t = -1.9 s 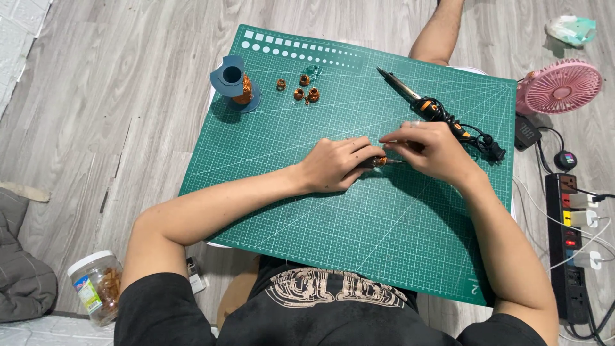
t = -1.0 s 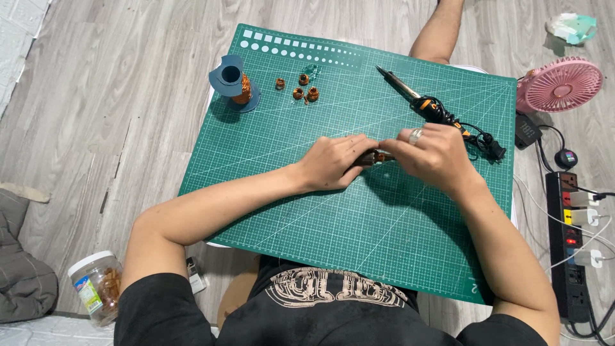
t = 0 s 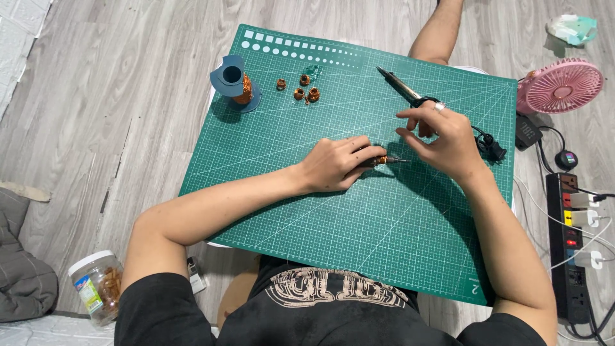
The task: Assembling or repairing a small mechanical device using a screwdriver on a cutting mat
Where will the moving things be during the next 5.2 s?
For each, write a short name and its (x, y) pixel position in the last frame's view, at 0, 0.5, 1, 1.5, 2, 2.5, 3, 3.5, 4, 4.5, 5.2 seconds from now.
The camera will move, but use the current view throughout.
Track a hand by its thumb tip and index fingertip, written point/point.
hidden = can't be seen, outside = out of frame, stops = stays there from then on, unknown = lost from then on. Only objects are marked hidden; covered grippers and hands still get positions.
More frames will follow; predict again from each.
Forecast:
dark-handled screwdriver wound with copper wire: (377, 161) (377, 161) (376, 161) (372, 154) (359, 132) (335, 87) (361, 143) (365, 149) (322, 81) (342, 112) (326, 85)
thin copper wire strand: hidden hidden hidden hidden hidden (374, 104) (375, 99) (375, 94) (375, 89) hidden hidden
left hand: (370, 165)/(385, 151) (369, 166)/(385, 152) (368, 166)/(383, 152) (369, 159)/(380, 145) (366, 144)/(370, 119) (333, 94)/(343, 76) (365, 151)/(382, 135) (369, 164)/(383, 144) (325, 94)/(333, 69) (345, 132)/(355, 105) (330, 95)/(337, 76)
right hand: (402, 131)/(399, 117) (399, 135)/(397, 132) (398, 134)/(394, 131) (423, 127)/(409, 110) (414, 120)/(414, 109) (404, 123)/(398, 117) (412, 110)/(432, 139) (425, 102)/(439, 134) (438, 96)/(442, 118) (437, 107)/(437, 118) (399, 115)/(415, 83)

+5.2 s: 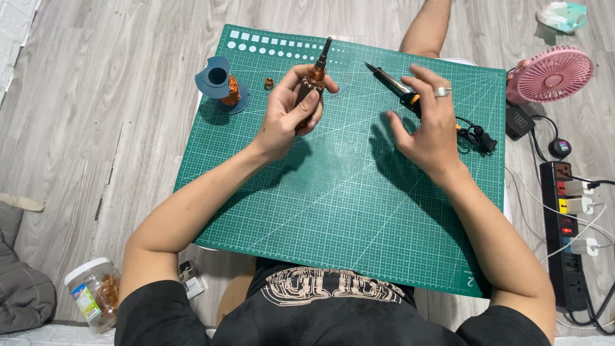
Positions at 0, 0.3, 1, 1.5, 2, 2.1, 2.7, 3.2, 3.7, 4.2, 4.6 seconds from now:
dark-handled screwdriver wound with copper wire: (313, 84) (320, 90) (327, 98) (319, 110) (318, 113) (320, 115) (331, 133) (329, 131) (329, 130) (331, 129) (338, 135)
thin copper wire strand: hidden hidden (372, 102) (367, 103) (367, 119) (367, 123) hidden hidden hidden hidden hidden
left hand: (318, 93)/(325, 74) (323, 100)/(332, 82) (325, 103)/(337, 87) (343, 119)/(336, 106) (348, 126)/(330, 114) (350, 131)/(331, 117) (360, 154)/(344, 137) (362, 148)/(341, 129) (360, 139)/(340, 129) (363, 141)/(344, 127) (369, 161)/(349, 136)
right hand: (389, 111)/(404, 78) (377, 118)/(394, 73) (382, 123)/(372, 118) (372, 132)/(362, 128) (363, 140)/(355, 135) (359, 143)/(359, 123) (372, 128)/(370, 136) (361, 134)/(344, 125) (364, 133)/(347, 128) (401, 105)/(380, 115) (389, 118)/(379, 109)

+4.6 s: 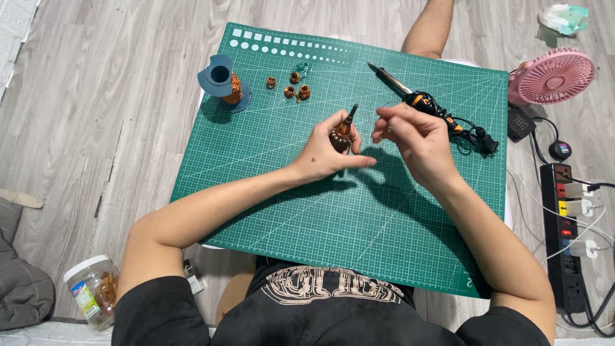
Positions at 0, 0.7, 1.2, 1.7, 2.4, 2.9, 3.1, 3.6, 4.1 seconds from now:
dark-handled screwdriver wound with copper wire: (341, 135) (330, 124) (324, 118) (320, 114) (316, 116) (314, 116) (315, 117) (316, 120) (324, 140)
thin copper wire strand: hidden (413, 146) (391, 141) (373, 134) (357, 126) (361, 120) (362, 121) hidden hidden
left hand: (372, 161)/(352, 136) (350, 144)/(342, 123) (353, 129)/(337, 116) (349, 126)/(332, 112) (343, 127)/(330, 115) (342, 125)/(327, 114) (343, 125)/(327, 116) (344, 124)/(329, 118) (346, 133)/(334, 138)
right hand: (393, 119)/(382, 110) (399, 123)/(389, 114) (412, 134)/(400, 122) (417, 160)/(400, 155) (381, 141)/(372, 129) (388, 133)/(378, 118) (387, 131)/(375, 123) (381, 133)/(371, 128) (431, 124)/(433, 143)

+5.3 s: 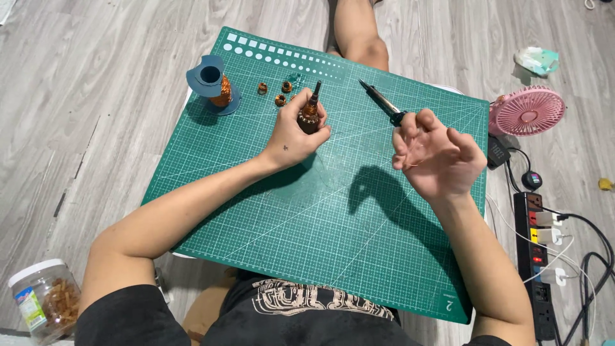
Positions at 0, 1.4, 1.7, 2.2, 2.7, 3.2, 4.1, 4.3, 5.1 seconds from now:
dark-handled screwdriver wound with copper wire: (308, 115) (318, 121) (314, 116) (314, 125) (314, 121) (314, 121) (322, 135) (331, 156) (330, 157)
left hand: (325, 127)/(320, 117) (325, 133)/(326, 130) (324, 132)/(330, 128) (317, 136)/(316, 135) (322, 137)/(326, 140) (325, 131)/(329, 129) (336, 140)/(331, 138) (342, 160)/(339, 153) (345, 166)/(342, 170)
right hand: (456, 131)/(427, 122) (390, 167)/(389, 170) (400, 180)/(391, 177) (395, 162)/(407, 165) (423, 142)/(447, 173) (429, 148)/(439, 170) (387, 159)/(372, 154) (364, 172)/(364, 156) (362, 165)/(364, 169)

